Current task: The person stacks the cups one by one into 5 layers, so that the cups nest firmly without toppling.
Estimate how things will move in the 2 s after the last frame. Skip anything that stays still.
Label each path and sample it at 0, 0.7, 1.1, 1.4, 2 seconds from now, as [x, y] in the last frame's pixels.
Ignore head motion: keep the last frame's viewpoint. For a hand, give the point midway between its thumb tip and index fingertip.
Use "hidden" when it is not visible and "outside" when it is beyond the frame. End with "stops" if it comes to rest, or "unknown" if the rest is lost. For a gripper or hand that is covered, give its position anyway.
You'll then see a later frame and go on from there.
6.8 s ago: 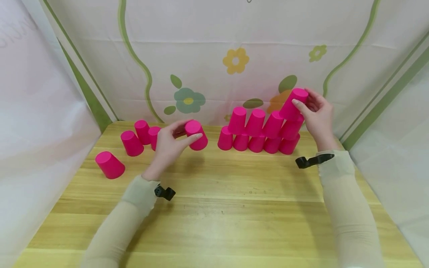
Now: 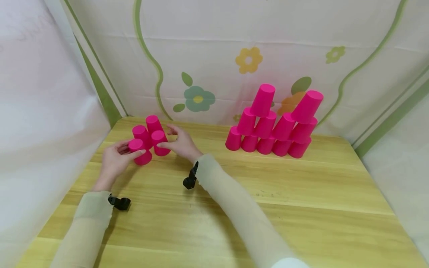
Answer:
pink plastic cup: [160, 143] [159, 148] [169, 149] [178, 147] [190, 143]
right hand: [160, 134] [156, 143] [165, 142] [173, 139] [186, 135]

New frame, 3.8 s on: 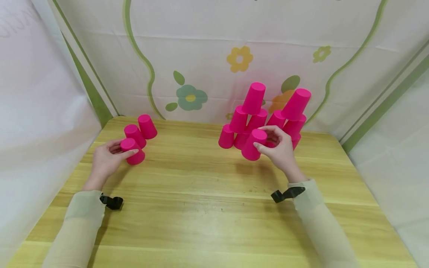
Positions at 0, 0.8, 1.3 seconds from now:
pink plastic cup: hidden [290, 115] [305, 74]

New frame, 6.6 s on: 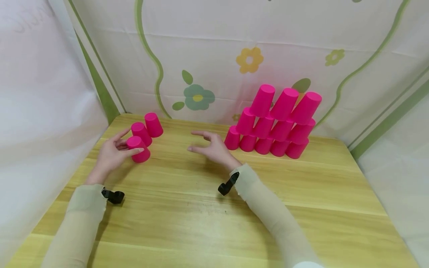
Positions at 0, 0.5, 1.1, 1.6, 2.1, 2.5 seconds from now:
pink plastic cup: [138, 150] [142, 151] [149, 154] stops
pink plastic cup: [141, 133] [148, 134] [160, 139] [160, 138] [164, 134] [194, 105]
left hand: [133, 138] [139, 138] [148, 149] stops
right hand: [188, 140] [188, 143] [162, 133] [154, 130] [161, 125] [190, 98]

